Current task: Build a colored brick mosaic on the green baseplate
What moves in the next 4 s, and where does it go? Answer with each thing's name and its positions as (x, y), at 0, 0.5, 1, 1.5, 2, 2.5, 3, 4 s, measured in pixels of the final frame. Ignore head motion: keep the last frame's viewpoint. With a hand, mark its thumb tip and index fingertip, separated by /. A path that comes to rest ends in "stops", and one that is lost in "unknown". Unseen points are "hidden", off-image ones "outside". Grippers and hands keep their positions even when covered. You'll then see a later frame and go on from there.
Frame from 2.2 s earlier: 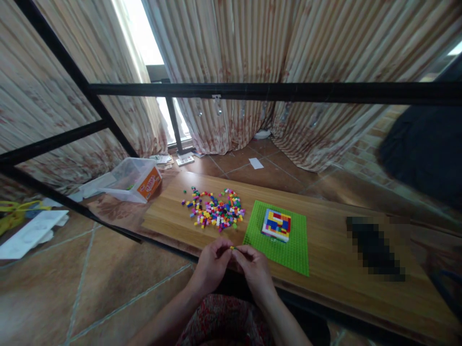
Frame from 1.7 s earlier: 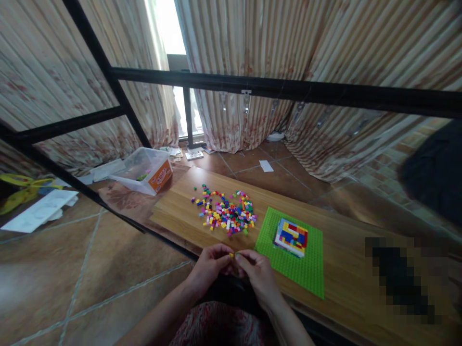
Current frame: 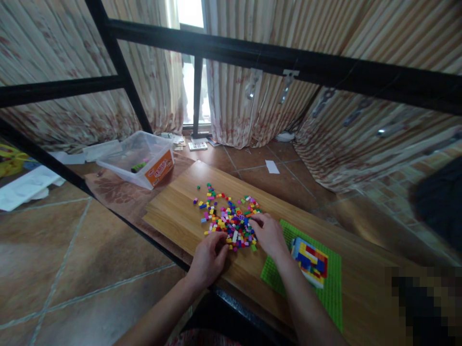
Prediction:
small green brick: (250, 221) (255, 233) (322, 285) (317, 262) (324, 264) (313, 261) (323, 267) hidden
right hand: (253, 220)/(250, 219) (257, 234)/(253, 235) (326, 289)/(319, 282) (321, 264)/(312, 260) (327, 267)/(321, 264) (317, 265)/(309, 262) (333, 271)/(327, 266) (323, 260)/(327, 254)

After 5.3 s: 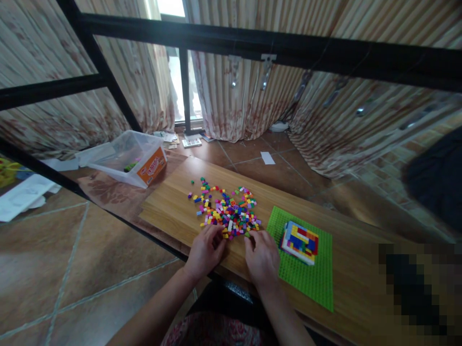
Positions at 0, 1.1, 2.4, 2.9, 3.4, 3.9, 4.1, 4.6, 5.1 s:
small yellow brick: hidden hidden hidden hidden (272, 276) (319, 252) (312, 247) (311, 248) (309, 243)
small lime-green brick: (248, 235) (303, 245) stops
left hand: (224, 240)/(227, 231) (227, 238)/(225, 229) (227, 238)/(227, 237) (231, 241)/(231, 241) (275, 284)/(270, 279) (279, 259)/(279, 257) (275, 255)/(278, 255) stops
right hand: (249, 237)/(247, 235) (306, 247)/(304, 247) (322, 245)/(322, 241) (334, 278)/(324, 269) (276, 282)/(268, 272) (325, 255)/(312, 250) (317, 249)/(305, 248) (320, 250)/(315, 244) (312, 243)/(313, 240)

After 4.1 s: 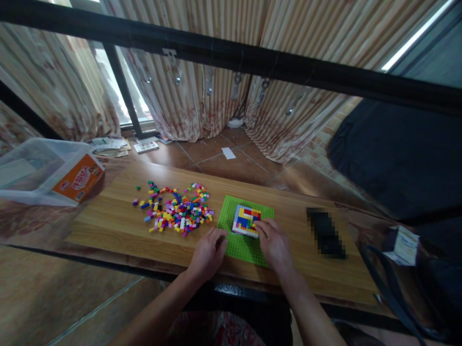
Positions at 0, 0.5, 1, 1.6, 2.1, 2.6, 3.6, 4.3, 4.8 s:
left hand: (226, 240)/(229, 240) (225, 242)/(229, 242) (225, 242)/(228, 242) (224, 241)/(227, 241) (244, 243)/(255, 228) (244, 238)/(253, 227) (220, 270)/(228, 256) (211, 253)/(220, 241) (208, 214)/(209, 216)
right hand: (257, 225)/(251, 227) (259, 225)/(258, 222) (256, 221)/(259, 218) (270, 223)/(264, 224) (258, 225)/(258, 221) (258, 224)/(255, 222) (279, 250)/(274, 244) (276, 251)/(272, 245) (276, 252)/(274, 247)

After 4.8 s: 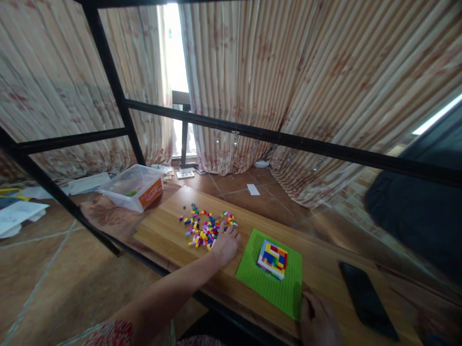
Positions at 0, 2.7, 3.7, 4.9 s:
left hand: (237, 241)/(237, 243) (205, 210)/(208, 210) (246, 249)/(251, 251) (242, 262)/(246, 263)
right hand: (304, 301)/(302, 296) (306, 307)/(304, 300) (304, 300)/(302, 294) (294, 280)/(290, 277)

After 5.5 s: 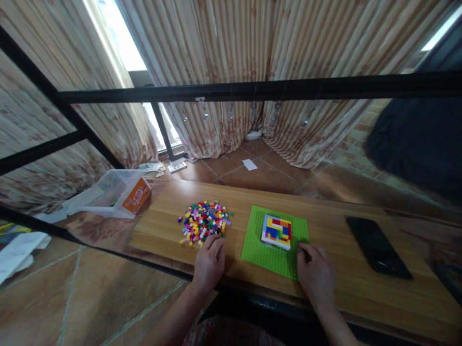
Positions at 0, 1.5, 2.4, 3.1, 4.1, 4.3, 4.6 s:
white brick: hidden (203, 230) (263, 237) (265, 234) (286, 239) stops
left hand: (222, 246)/(228, 245) (202, 234)/(201, 234) (261, 237)/(263, 240) (263, 231)/(265, 233) (285, 238)/(284, 241) (285, 237)/(284, 242) (283, 234)/(282, 238)
right hand: (300, 250)/(298, 246) (300, 250)/(298, 247) (301, 248)/(296, 245) (302, 248)/(296, 245) (297, 246)/(292, 243) (299, 246)/(292, 244) (297, 235)/(292, 237)

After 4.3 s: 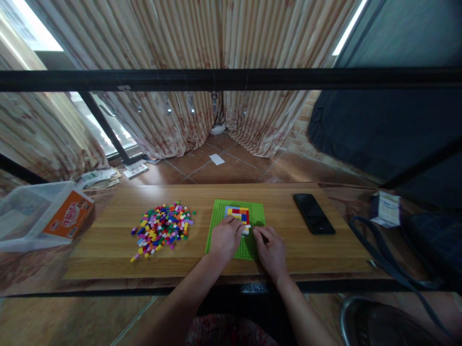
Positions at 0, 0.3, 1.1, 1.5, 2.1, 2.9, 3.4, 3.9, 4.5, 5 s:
small light-purple brick: hidden hidden hidden hidden hidden hidden (233, 231) (243, 231) (247, 229) (248, 230)
left hand: (243, 225)/(244, 230) (242, 223)/(242, 227) (240, 221)/(230, 206) (227, 229)/(225, 217) (217, 240)/(217, 226) (191, 225)/(195, 224) (233, 234)/(239, 233) (243, 234)/(247, 230) (247, 231)/(250, 232) (246, 238)/(251, 229)
right hand: (255, 231)/(251, 230) (253, 222)/(250, 224) (247, 221)/(247, 222) (254, 220)/(249, 226) (256, 221)/(254, 226) (252, 222)/(252, 230) (252, 220)/(250, 228) (251, 220)/(248, 227) (254, 234)/(246, 232) (252, 235)/(246, 231)

